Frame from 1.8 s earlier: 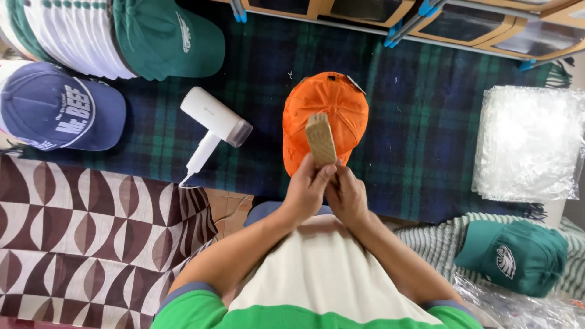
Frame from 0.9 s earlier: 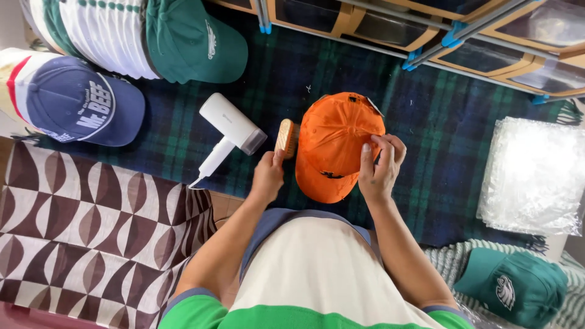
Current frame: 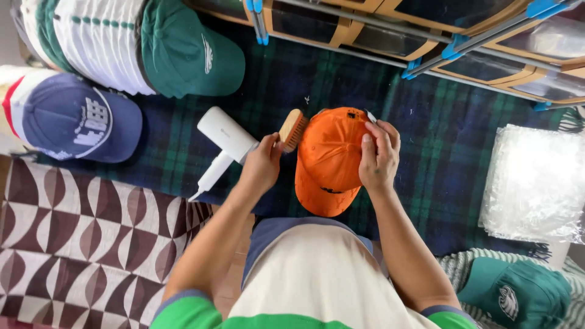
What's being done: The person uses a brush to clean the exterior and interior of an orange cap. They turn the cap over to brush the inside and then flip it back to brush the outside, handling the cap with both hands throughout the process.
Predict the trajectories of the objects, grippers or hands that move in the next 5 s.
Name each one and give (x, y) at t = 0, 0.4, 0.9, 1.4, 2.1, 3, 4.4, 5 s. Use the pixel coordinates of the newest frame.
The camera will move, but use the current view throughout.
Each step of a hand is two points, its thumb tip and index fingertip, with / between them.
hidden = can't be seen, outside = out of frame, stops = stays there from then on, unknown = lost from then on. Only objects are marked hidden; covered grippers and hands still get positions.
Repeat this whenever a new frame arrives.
wooden bristle brush: (292, 131) (325, 133) (354, 105) (340, 130) (302, 146) (301, 172) (431, 171) (400, 153)
left hand: (281, 143)/(279, 136) (305, 150)/(307, 136) (338, 108)/(330, 116) (308, 139)/(321, 123) (299, 173)/(291, 150) (292, 195)/(286, 177) (296, 174)/(300, 174) (296, 147)/(294, 138)
right hand: (370, 135)/(368, 124) (369, 136)/(369, 125) (375, 135)/(372, 126) (378, 138)/(374, 131) (380, 138)/(375, 135) (380, 142)/(383, 139) (428, 195)/(433, 194) (386, 157)/(369, 149)

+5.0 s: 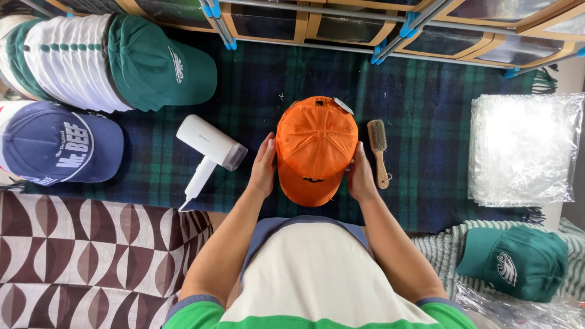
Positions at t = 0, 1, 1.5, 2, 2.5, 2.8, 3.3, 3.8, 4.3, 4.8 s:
orange baseball cap: (315, 149) (325, 76) (327, 82) (311, 170) (314, 161) (312, 165) (321, 161) (321, 170) (306, 168) (315, 178)
white cardboard cap insert: hidden hidden hidden hidden (310, 158) (306, 159) (308, 159) (311, 166) (348, 174) (340, 107)
left hand: (271, 142)/(271, 135) (283, 59)/(287, 61) (277, 72)/(279, 74) (267, 163)/(273, 159) (284, 184)/(295, 195) (280, 156)/(266, 125) (278, 160)/(278, 158) (282, 170)/(283, 167) (272, 172)/(275, 169) (275, 177)/(276, 173)
right hand: (360, 140)/(344, 135) (369, 66)/(355, 67) (389, 73)/(379, 76) (350, 179)/(347, 161) (344, 146)/(351, 145) (335, 141)/(334, 140) (313, 159)/(316, 147) (307, 151)/(310, 148) (353, 148)/(353, 140) (365, 56)/(356, 58)

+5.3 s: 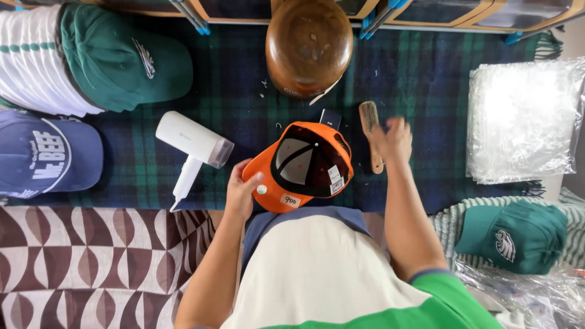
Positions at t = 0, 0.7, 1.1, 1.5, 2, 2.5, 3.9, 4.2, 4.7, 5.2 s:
orange baseball cap: (300, 166) (313, 164) (314, 161) (314, 170) (317, 160) (320, 161) (326, 156) (322, 156) (314, 166) (320, 162)
wooden bristle brush: (369, 122) (310, 152) (294, 168) (304, 134) (281, 160) (279, 162) (274, 186) (280, 181) (314, 135) (290, 151)
left hand: (265, 173)/(252, 160) (285, 179)/(279, 165) (287, 186)/(278, 169) (289, 190)/(286, 173) (286, 189)/(282, 176) (290, 188)/(287, 176) (291, 189)/(285, 176) stops
right hand: (373, 125)/(387, 124) (333, 173)/(336, 159) (312, 182)/(316, 170) (313, 154)/(327, 154) (298, 173)/(310, 167) (297, 174)/(308, 170) (292, 192)/(309, 183) (297, 189)/(311, 180) (323, 155)/(338, 155) (306, 164)/(316, 162)

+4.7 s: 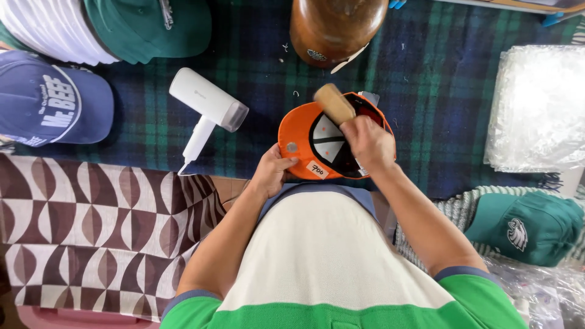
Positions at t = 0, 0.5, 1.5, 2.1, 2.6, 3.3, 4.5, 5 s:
orange baseball cap: (331, 137) (337, 135) (329, 139) (328, 136) (337, 131) (320, 128) (327, 118) (330, 113)
wooden bristle brush: (335, 104) (308, 119) (319, 92) (317, 102) (295, 140) (328, 116) (298, 155) (314, 162)
left hand: (300, 158)/(296, 144) (302, 159)/(298, 143) (303, 160)/(299, 149) (301, 160)/(295, 148) (300, 161)/(297, 146) (301, 160)/(292, 149) (288, 111)/(291, 103) (278, 124)/(282, 117)
right hand: (341, 127)/(356, 128) (322, 135)/(333, 134) (323, 113)/(339, 113) (328, 125)/(342, 125) (314, 153)/(326, 151) (339, 137)/(347, 134) (320, 163)/(326, 155) (333, 174)/(341, 168)

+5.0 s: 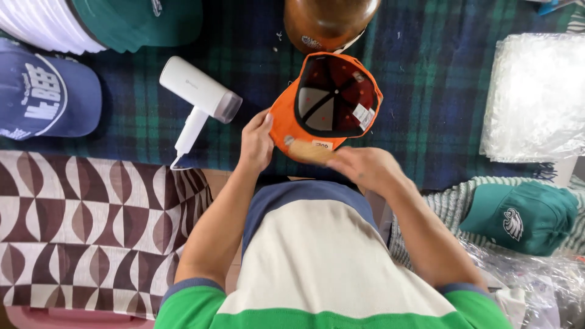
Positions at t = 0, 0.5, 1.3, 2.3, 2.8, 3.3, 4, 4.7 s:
orange baseball cap: (326, 102) (352, 123) (306, 101) (306, 98) (330, 109) (318, 104) (323, 111) (322, 113)
wooden bristle brush: (310, 153) (340, 136) (355, 113) (370, 117) (314, 121) (338, 113) (336, 113) (304, 132)
left hand: (274, 114)/(277, 108) (331, 136)/(319, 136) (295, 142)/(295, 140) (296, 132)/(295, 130) (308, 147)/(306, 142) (299, 142)/(295, 140) (301, 147)/(299, 141) (295, 153)/(296, 140)
right hand: (330, 164)/(337, 159) (345, 151)/(350, 148) (357, 136)/(365, 135) (374, 142)/(385, 133) (329, 142)/(329, 133) (351, 140)/(352, 126) (345, 136)/(351, 134) (317, 153)/(319, 146)

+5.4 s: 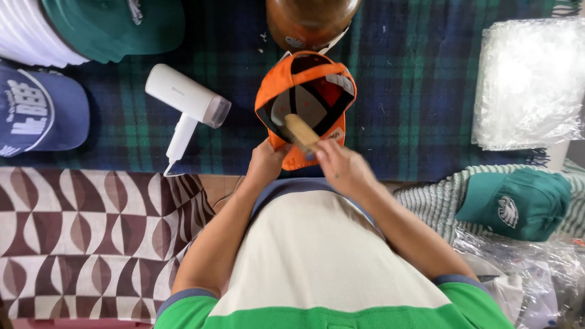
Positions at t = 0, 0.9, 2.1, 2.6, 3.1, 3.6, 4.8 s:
wooden bristle brush: (302, 133) (322, 92) (294, 122) (306, 119) (334, 115) (309, 126) (349, 115)
left hand: (290, 144)/(285, 143) (290, 148)/(286, 143) (285, 147)/(281, 139) (279, 139)/(274, 140) (276, 133)/(271, 137) (281, 129)/(278, 133) (268, 123)/(268, 123)
right hand: (315, 155)/(317, 147) (333, 121)/(342, 120) (311, 141)/(312, 133) (323, 134)/(323, 133) (346, 130)/(350, 123) (326, 150)/(329, 149) (361, 144)/(363, 135)

